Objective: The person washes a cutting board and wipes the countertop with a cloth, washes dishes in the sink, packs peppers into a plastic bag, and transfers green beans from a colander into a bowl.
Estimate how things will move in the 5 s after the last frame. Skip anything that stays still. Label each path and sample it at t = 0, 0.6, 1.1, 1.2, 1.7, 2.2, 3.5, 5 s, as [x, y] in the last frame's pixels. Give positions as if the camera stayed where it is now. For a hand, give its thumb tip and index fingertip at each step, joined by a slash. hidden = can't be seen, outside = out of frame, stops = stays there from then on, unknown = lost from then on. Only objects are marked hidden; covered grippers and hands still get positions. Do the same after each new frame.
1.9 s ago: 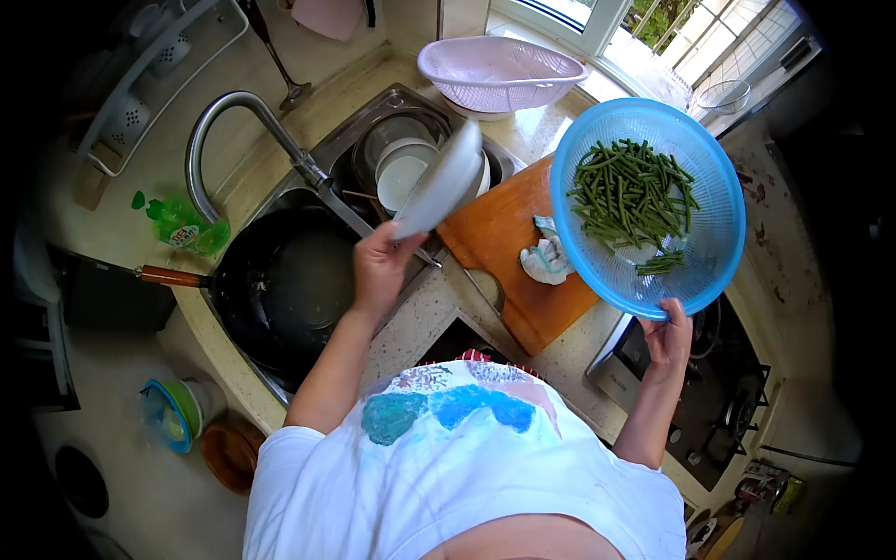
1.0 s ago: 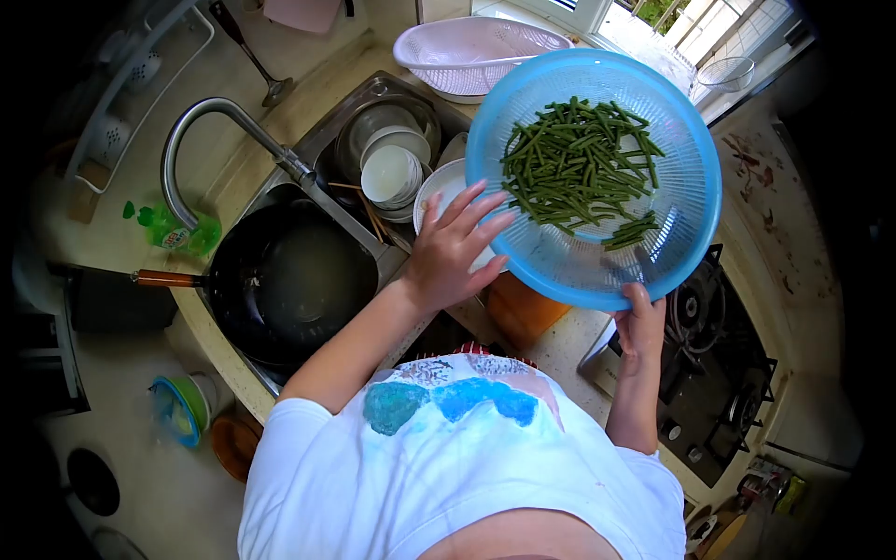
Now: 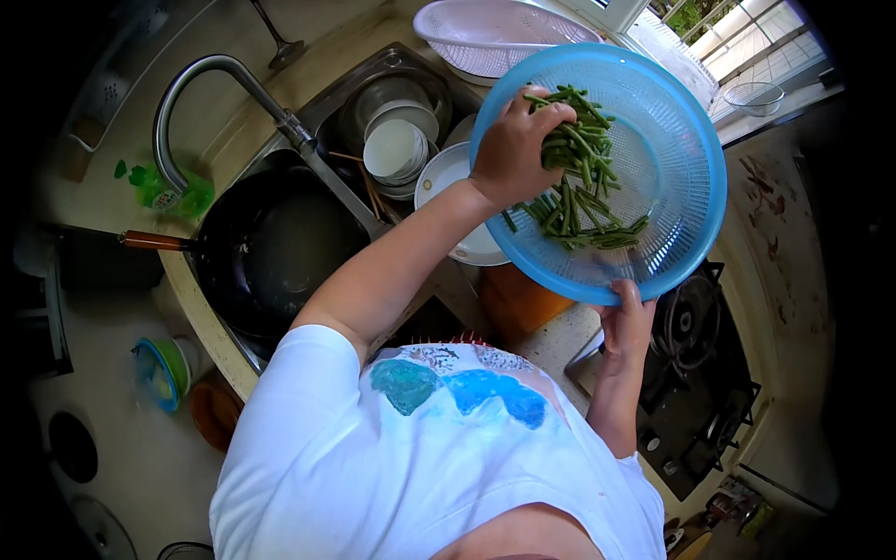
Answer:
blue plastic colander: [598, 174] [660, 188] [660, 183] [658, 180] [582, 155] [588, 146] [610, 133] [603, 131]
cut green beans: [571, 165] [490, 186] [495, 195] [492, 197] [547, 187] [542, 196] [516, 186] [456, 181]
left hand: [559, 161]/[571, 119] [488, 207]/[494, 173] [480, 245]/[501, 191] [478, 238]/[488, 183] [566, 164]/[571, 99] [529, 197]/[543, 175] [502, 186]/[504, 150] [542, 229]/[548, 213]
right hand: [618, 280]/[620, 270] [656, 287]/[662, 275] [656, 290]/[667, 275] [655, 289]/[668, 272] [615, 277]/[630, 260] [612, 262]/[628, 245] [620, 256]/[649, 231] [610, 246]/[638, 214]

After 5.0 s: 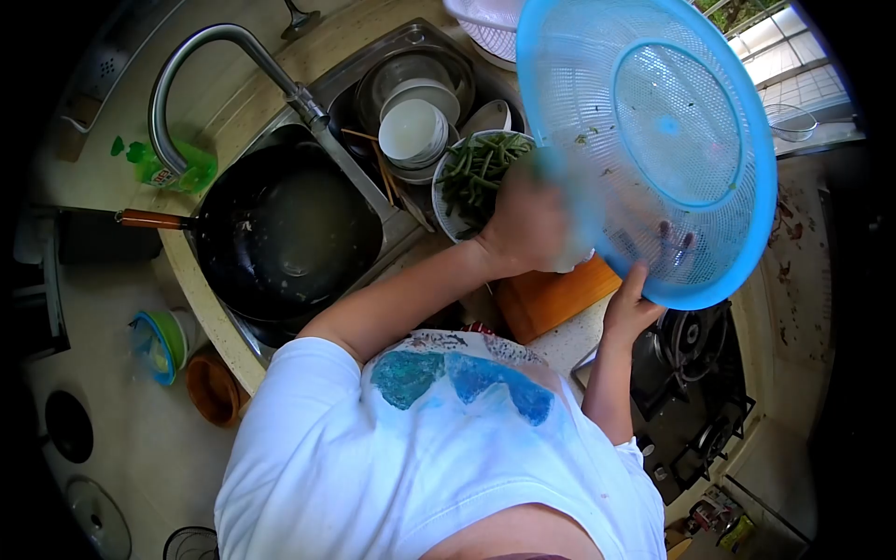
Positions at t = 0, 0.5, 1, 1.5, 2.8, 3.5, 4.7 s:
blue plastic colander: [648, 144] [662, 150] [657, 141] [629, 140] [636, 137] [667, 145] [703, 166]
left hand: [575, 239]/[582, 223] [539, 232]/[540, 220] [562, 168]/[578, 141] [559, 159]/[583, 137] [553, 210]/[561, 204] [537, 208]/[552, 193] [515, 207]/[522, 196]
right hand: [641, 265]/[673, 236] [650, 263]/[697, 239] [646, 260]/[693, 233] [638, 264]/[685, 237] [659, 261]/[699, 232] [666, 260]/[706, 235] [673, 277]/[705, 256]

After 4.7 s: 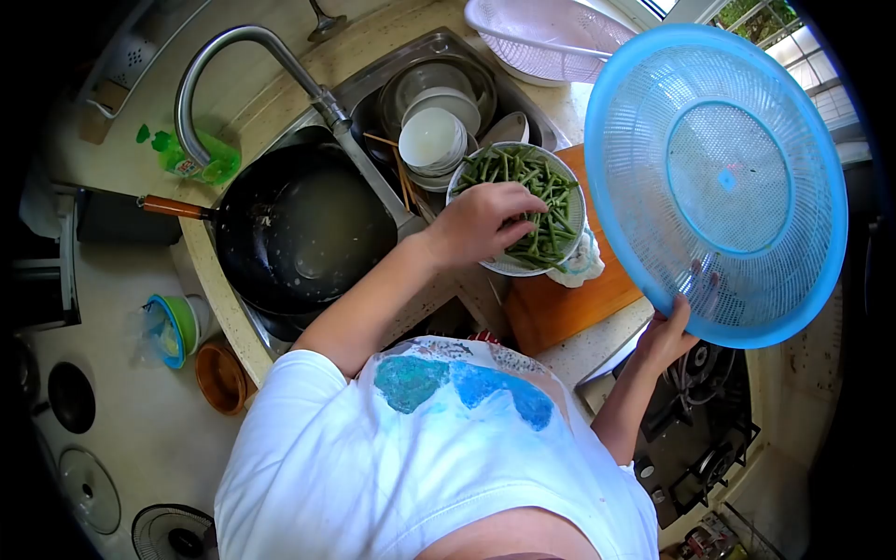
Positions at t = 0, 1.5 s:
blue plastic colander: [715, 185] [670, 193]
left hand: [525, 219]/[533, 208] [465, 230]/[468, 200]
right hand: [681, 297]/[715, 277] [675, 269]/[647, 257]

